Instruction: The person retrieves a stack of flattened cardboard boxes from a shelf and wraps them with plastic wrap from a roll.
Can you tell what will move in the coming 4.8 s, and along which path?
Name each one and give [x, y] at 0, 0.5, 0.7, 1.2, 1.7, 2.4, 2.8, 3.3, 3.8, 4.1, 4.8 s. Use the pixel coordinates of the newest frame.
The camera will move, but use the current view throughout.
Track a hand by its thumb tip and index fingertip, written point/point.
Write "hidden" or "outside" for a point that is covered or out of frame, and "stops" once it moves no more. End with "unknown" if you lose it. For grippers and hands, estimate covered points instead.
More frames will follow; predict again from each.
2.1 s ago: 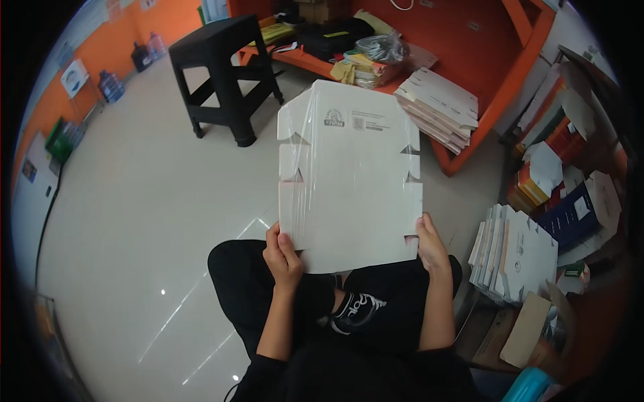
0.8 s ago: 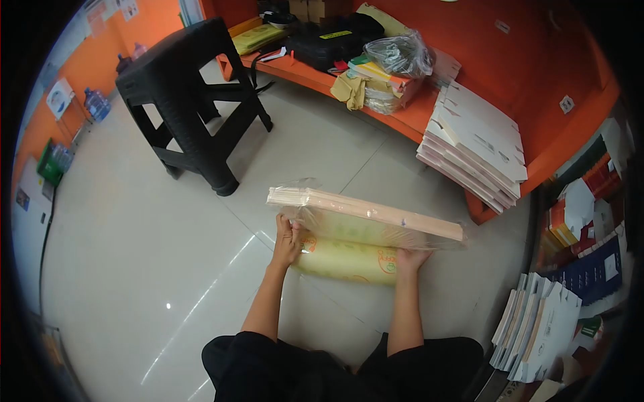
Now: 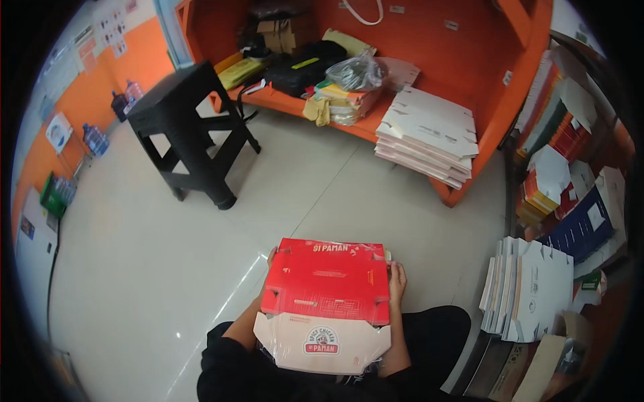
red and white flattened box bundle: [326, 299] [327, 307] [333, 323] [345, 352] [336, 356] [326, 356] [321, 366] [292, 386] [288, 384] [283, 379] outside
yellow plastic wrap roll: [345, 264] [345, 264] [345, 264] [345, 264] [345, 264] [345, 264] [345, 264] [345, 264] [367, 310] [367, 311] [363, 305]
left hand: [288, 272]/[285, 263] [282, 271]/[286, 273] [290, 291]/[292, 284] [297, 283]/[305, 288] [302, 285]/[306, 288] [295, 292]/[301, 293] [295, 302]/[301, 299] [268, 352]/[269, 342] [271, 398]/[264, 383] outside/[263, 394] outside
right hand: [397, 264]/[388, 265] [373, 294]/[375, 288] [381, 306]/[385, 296] [394, 348]/[400, 334] [370, 292]/[371, 285] [287, 261]/[301, 293] [282, 273]/[289, 290] [287, 301]/[296, 316] [289, 318]/[295, 326] [290, 325]/[303, 328] [291, 334]/[304, 332]

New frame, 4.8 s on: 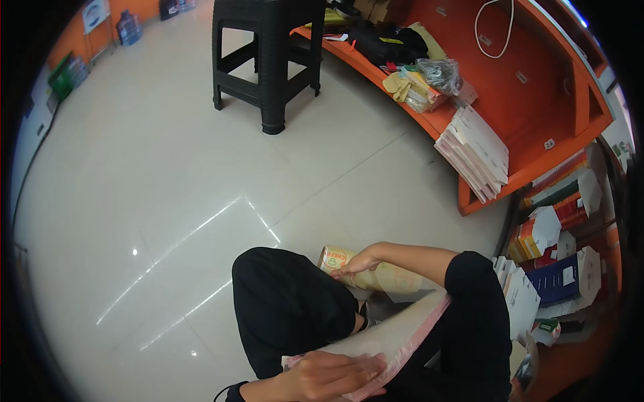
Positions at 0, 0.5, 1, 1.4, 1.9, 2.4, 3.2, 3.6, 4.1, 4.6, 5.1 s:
red and white flattened box bundle: [387, 344] [372, 354] [352, 349] [345, 356] [262, 254] [365, 284] [276, 295] [274, 299] [270, 292] [279, 299] [304, 294]
yellow plastic wrap roll: [371, 270] [371, 269] [369, 271] [373, 273] [385, 221] stops
left hand: [382, 388]/[382, 368] [328, 400]/[317, 376] [264, 389]/[241, 356] outside unknown
right hand: [332, 274]/[334, 277] [350, 277]/[348, 276] [365, 283]/[360, 282] [364, 287]/[358, 287] [396, 337]/[392, 335] [448, 324]/[453, 282] [327, 282]/[339, 278] [330, 283]/[338, 280] [332, 320]/[337, 316] [340, 326]/[338, 304] [353, 320]/[351, 298]

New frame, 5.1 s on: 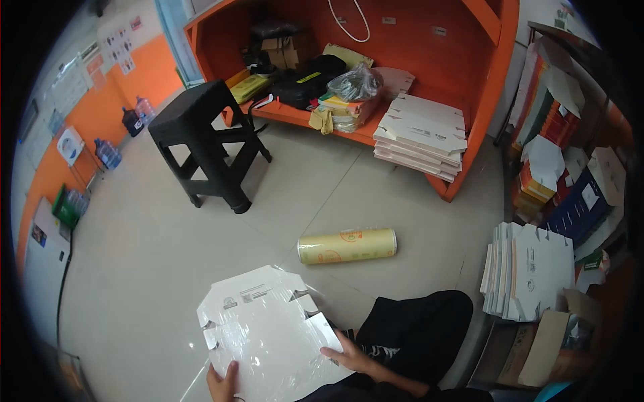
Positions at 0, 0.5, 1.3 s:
red and white flattened box bundle: [270, 337] [280, 328] [264, 328]
left hand: [235, 365]/[220, 356] [242, 359]/[226, 348] [247, 374]/[232, 361]
right hand: [321, 350]/[322, 331] [361, 338]/[333, 329] [304, 383]/[313, 349]

